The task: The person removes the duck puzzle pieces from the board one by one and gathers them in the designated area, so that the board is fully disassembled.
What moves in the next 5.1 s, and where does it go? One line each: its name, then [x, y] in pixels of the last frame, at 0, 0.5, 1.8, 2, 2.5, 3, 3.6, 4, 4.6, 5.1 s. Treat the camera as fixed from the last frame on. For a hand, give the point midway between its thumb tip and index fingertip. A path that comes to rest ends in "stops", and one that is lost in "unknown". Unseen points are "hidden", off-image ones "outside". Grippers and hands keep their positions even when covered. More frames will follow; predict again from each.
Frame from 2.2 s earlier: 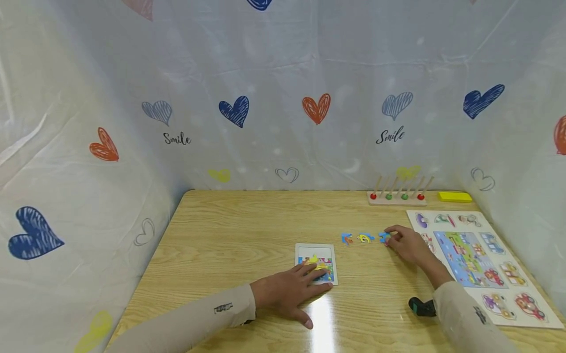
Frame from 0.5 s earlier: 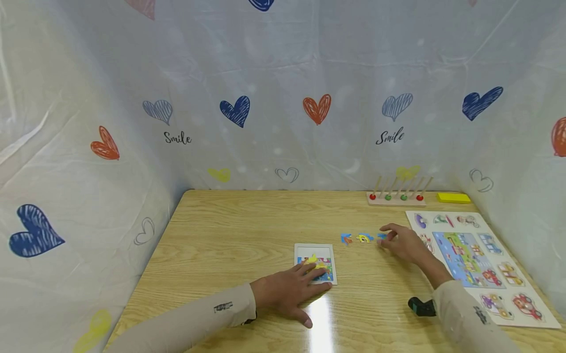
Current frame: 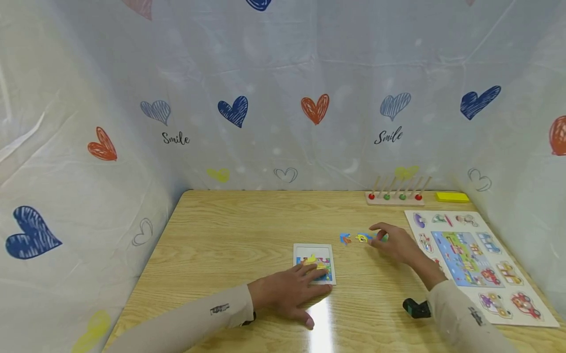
blue and orange puzzle piece: [301, 261] [301, 261] [301, 261] [299, 261] [300, 260] [301, 260] [301, 260] [303, 255] [307, 250] [317, 249]
right hand: [368, 235] [346, 244] [306, 262] [306, 263] [306, 263] [303, 263] [300, 263] [304, 259] [309, 253] [316, 252]

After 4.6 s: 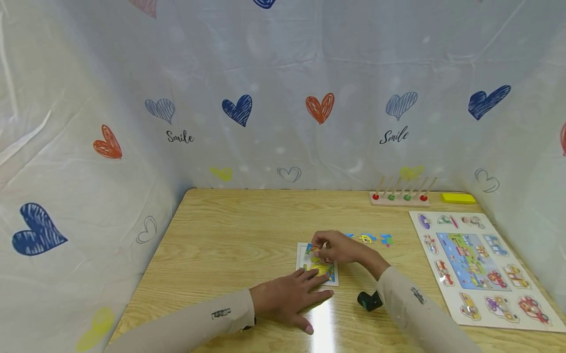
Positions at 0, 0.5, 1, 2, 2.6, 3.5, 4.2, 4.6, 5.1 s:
blue and orange puzzle piece: [310, 250] [320, 249] [331, 248] [352, 254] [352, 254] [351, 253] [350, 253] [349, 253] hidden
right hand: [312, 253] [320, 253] [328, 251] [349, 249] [351, 255] [351, 256] [352, 257] [352, 254] [335, 255]

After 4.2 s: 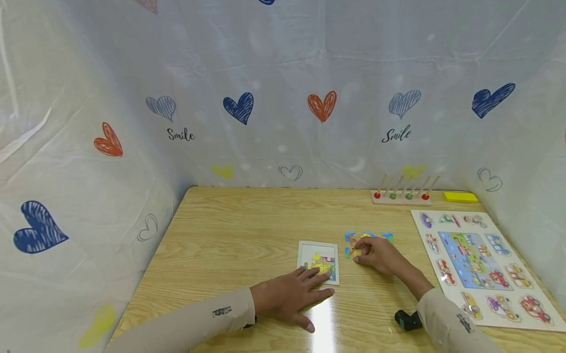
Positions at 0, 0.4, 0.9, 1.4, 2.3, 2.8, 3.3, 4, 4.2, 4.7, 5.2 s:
right hand: [353, 256] [353, 253] [337, 254] [322, 259] stops

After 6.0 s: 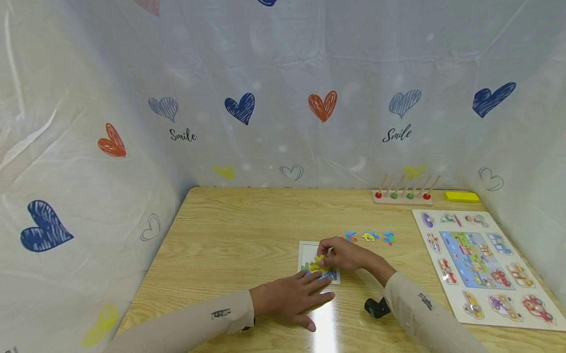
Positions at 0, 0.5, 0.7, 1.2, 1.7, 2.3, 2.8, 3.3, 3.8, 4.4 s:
yellow puzzle piece: [319, 261] [320, 258] [322, 257] [328, 255] [334, 257] [349, 257] [359, 258] [370, 256] stops
right hand: [317, 263] [319, 259] [319, 257] [324, 250] [333, 253] [347, 253] [359, 255] [368, 253] [374, 251] [373, 258]

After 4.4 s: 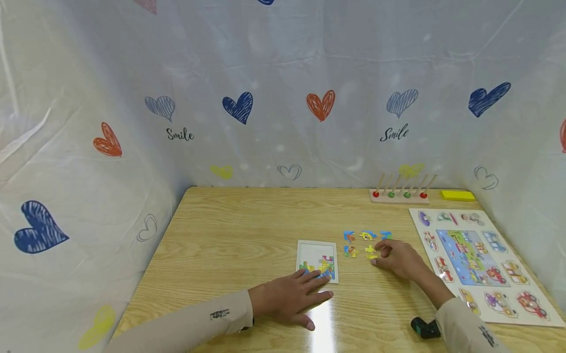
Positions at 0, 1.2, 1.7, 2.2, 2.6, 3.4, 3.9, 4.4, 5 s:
right hand: [371, 257] [370, 254] [362, 249] [343, 258] [334, 262] [323, 263] stops

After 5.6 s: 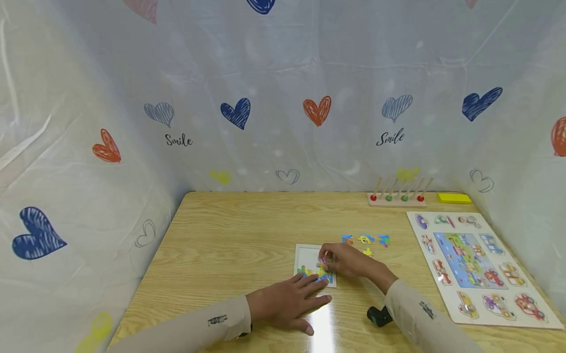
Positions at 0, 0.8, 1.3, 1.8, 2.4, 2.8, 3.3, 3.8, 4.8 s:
pink and yellow puzzle piece: [325, 263] [327, 262] [330, 255] [337, 255] [348, 258] [357, 258] [374, 258] [384, 259] [389, 259]
right hand: [320, 266] [324, 265] [326, 258] [334, 260] [344, 256] [355, 255] [370, 254] [383, 256] [389, 261]

